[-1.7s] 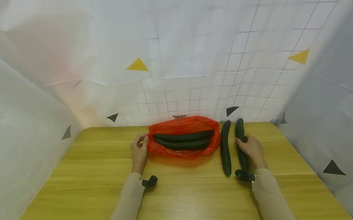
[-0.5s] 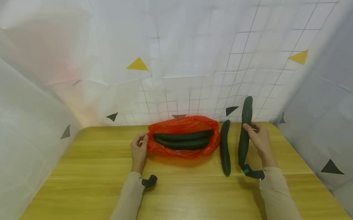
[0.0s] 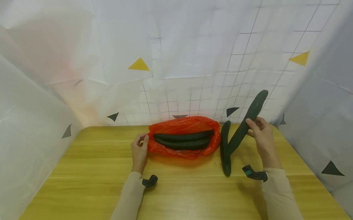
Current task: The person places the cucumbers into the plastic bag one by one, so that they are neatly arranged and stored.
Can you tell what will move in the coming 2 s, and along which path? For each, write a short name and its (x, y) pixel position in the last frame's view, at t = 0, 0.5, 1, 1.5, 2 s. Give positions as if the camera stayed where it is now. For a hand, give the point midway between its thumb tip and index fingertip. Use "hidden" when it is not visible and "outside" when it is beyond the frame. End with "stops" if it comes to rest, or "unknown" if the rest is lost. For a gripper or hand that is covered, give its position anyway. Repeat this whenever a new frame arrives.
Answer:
dark green cucumber: (247, 123) (245, 116) (233, 115) (220, 117) (211, 120)
right hand: (251, 119) (247, 115) (234, 118) (221, 122) (214, 126)

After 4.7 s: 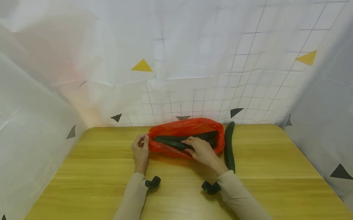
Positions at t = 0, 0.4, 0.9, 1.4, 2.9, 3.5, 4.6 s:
dark green cucumber: (180, 145) (181, 148) (181, 151) (182, 151) (187, 153) stops
right hand: (187, 146) (187, 149) (188, 151) (188, 152) (202, 140) (218, 130) (237, 133)

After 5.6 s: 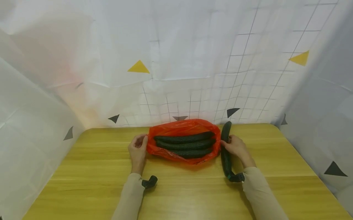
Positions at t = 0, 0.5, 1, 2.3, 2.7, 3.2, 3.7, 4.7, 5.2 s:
dark green cucumber: (226, 149) (226, 149) (228, 149) (238, 132) (242, 124) (238, 118) (232, 118) (221, 114) (210, 115)
right hand: (228, 141) (228, 142) (231, 140) (245, 124) (249, 117) (244, 114) (236, 115) (223, 117) (216, 121)

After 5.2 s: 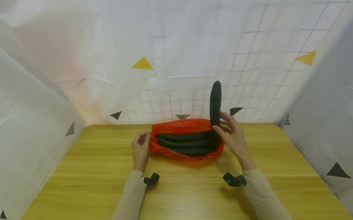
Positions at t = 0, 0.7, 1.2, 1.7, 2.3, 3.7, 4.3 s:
dark green cucumber: (215, 115) (196, 127) (190, 133) (187, 137) (183, 140) (183, 145) (183, 145)
right hand: (220, 120) (203, 131) (198, 136) (195, 139) (193, 142) (191, 146) (192, 146)

